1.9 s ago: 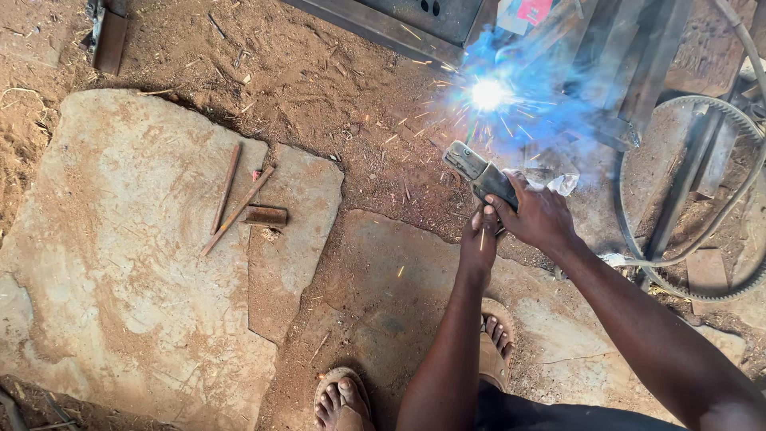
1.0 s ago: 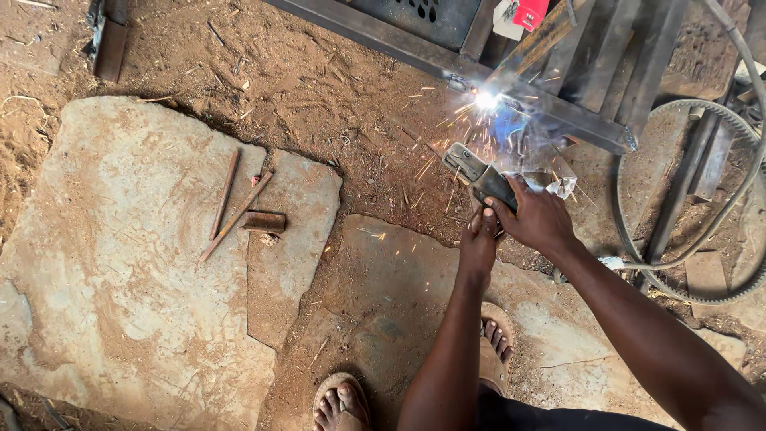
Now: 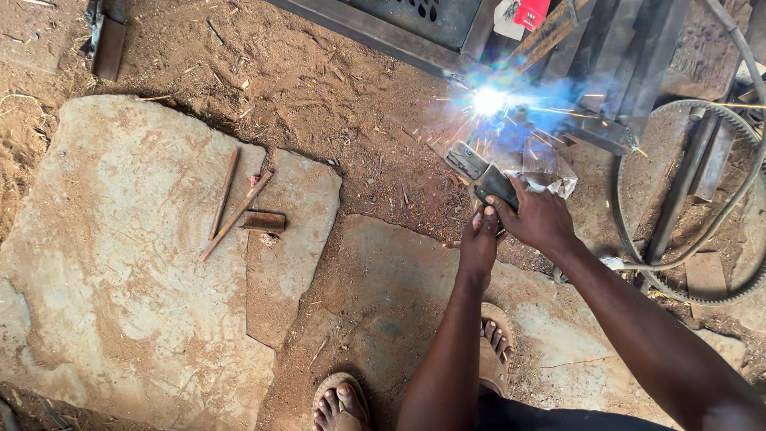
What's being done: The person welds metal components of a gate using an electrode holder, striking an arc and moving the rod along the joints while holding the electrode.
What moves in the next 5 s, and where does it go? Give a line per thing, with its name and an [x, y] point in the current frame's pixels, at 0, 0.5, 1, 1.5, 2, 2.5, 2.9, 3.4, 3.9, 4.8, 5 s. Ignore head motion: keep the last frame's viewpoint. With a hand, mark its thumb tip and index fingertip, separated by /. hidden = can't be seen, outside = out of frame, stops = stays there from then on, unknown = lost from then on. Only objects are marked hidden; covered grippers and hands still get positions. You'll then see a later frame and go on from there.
black welding electrode holder: [486, 178] [487, 178] [487, 179] [488, 178] [480, 195] [483, 227] [507, 222] [628, 159] [585, 106] [649, 163] [700, 212]
rusty hinged angle iron bar: [541, 42] [541, 42] [541, 42] [541, 42] [541, 42] [541, 42] [541, 42] [541, 42] [541, 42] [525, 90] [517, 96]
left hand: [488, 210]/[495, 202] [489, 208]/[499, 203] [489, 209]/[497, 199] [489, 209]/[495, 199] [484, 219]/[489, 210] [386, 243]/[399, 237] [236, 273]/[222, 268] [239, 242]/[225, 242] [210, 222]/[194, 221] [506, 147]/[521, 129] [457, 181]/[507, 173]
right hand: [489, 202]/[508, 173] [489, 201]/[509, 173] [489, 199]/[509, 170] [489, 201]/[509, 173] [485, 217]/[496, 187] [484, 242]/[482, 229] [502, 236]/[502, 225] [679, 129]/[649, 129] [629, 65]/[564, 79] [667, 164]/[660, 139] [731, 214]/[693, 206]

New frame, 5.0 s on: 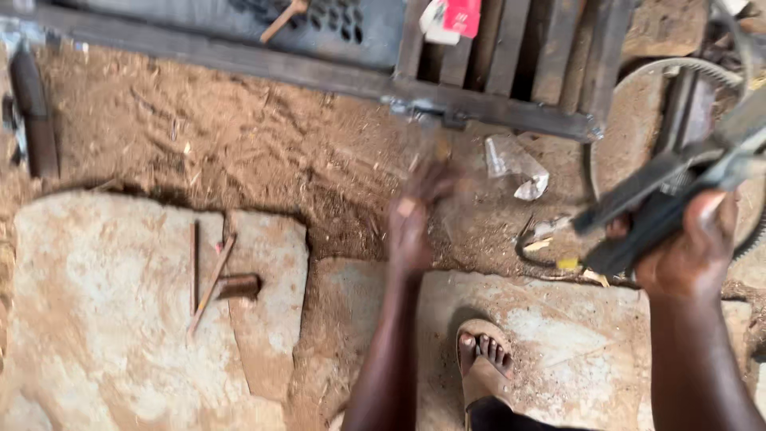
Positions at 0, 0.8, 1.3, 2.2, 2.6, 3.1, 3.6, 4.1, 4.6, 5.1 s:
black welding electrode holder: [676, 198] [736, 293] [667, 335] [588, 288] [552, 279] [551, 273] [570, 272] [580, 269] [580, 267] [510, 236]
longer rusty metal rod: [212, 284] [212, 284] [212, 284] [212, 284] [212, 284] [237, 284] [255, 312] [448, 219] [443, 220] [449, 227]
shorter rusty metal rod: [195, 267] [195, 267] [195, 267] [195, 267] [195, 267] [204, 283] [215, 292] stops
rusty hinged angle iron bar: [436, 146] [461, 171] [440, 182] [438, 206] stops
left hand: [408, 216]/[465, 181] [459, 198]/[439, 188] [432, 215]/[409, 195] [406, 228]/[396, 217] [218, 333]/[199, 342] [237, 314]/[204, 316] [288, 326]/[291, 314] [468, 234]/[474, 230] [463, 234]/[470, 222] [462, 245]/[475, 239]
right hand: [709, 201]/[669, 189] [726, 321]/[710, 299] [651, 363]/[650, 324] [574, 312]/[577, 290] [545, 301]/[546, 275] [545, 294]/[540, 263] [577, 288]/[562, 259] [595, 293]/[564, 263] [574, 306]/[574, 246] [492, 279]/[511, 225]

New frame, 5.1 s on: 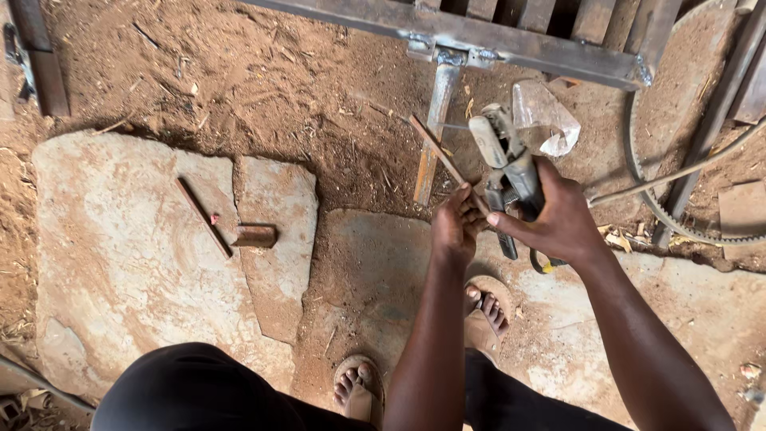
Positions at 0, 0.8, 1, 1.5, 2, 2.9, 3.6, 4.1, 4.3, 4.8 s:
left hand: [465, 188]/[480, 183] [470, 189]/[477, 192] [469, 189]/[478, 192] [468, 189]/[478, 189] [467, 187]/[480, 187] [469, 186]/[482, 189] [477, 196]/[488, 201] stops

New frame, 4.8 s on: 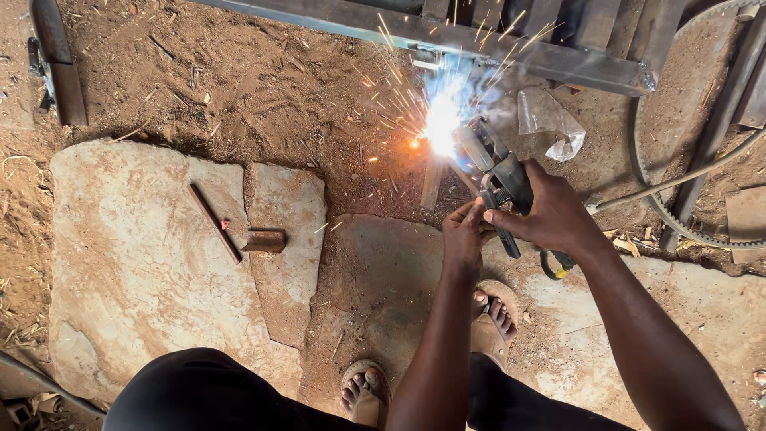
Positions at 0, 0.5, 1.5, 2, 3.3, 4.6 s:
black welding electrode holder: [505, 177] [502, 177] [441, 208] [431, 196] [433, 204] [439, 202]
longer rusty metal rod: [460, 174] [459, 173] [453, 162] [459, 157] [476, 166] [472, 167]
left hand: [479, 201]/[491, 205] [478, 200]/[490, 202] [495, 214]/[487, 201] [495, 214]/[496, 207] [493, 233]/[501, 216] [482, 226]/[497, 218]
right hand: [489, 219]/[512, 178] [489, 218]/[511, 179] [481, 239]/[449, 183] [458, 228]/[444, 185] [448, 232]/[450, 194] [457, 230]/[458, 186]

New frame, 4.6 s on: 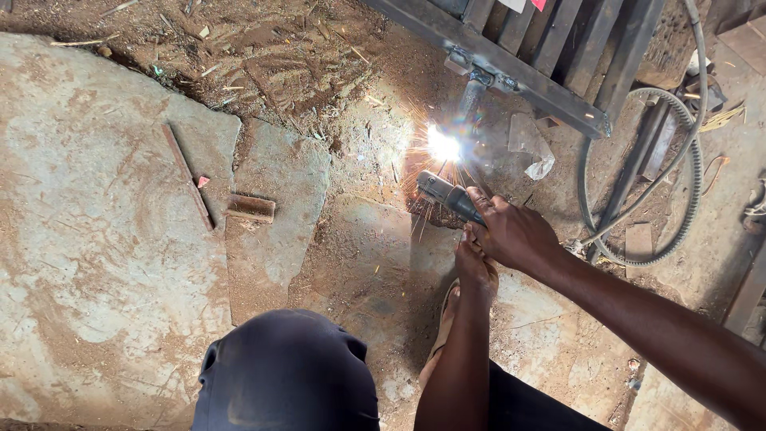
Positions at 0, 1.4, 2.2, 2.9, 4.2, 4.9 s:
black welding electrode holder: [457, 200] [460, 199] [464, 201] [544, 194] [526, 194] [520, 193]
left hand: [465, 229]/[480, 223] [467, 232]/[480, 224] [467, 228]/[482, 227] [505, 211]/[510, 212] [496, 224]/[502, 219] [496, 228]/[491, 221]
right hand: [476, 228]/[476, 188] [475, 226]/[480, 184] [483, 236]/[478, 180] [544, 219]/[544, 196] [514, 230]/[525, 175] [515, 231]/[528, 191]

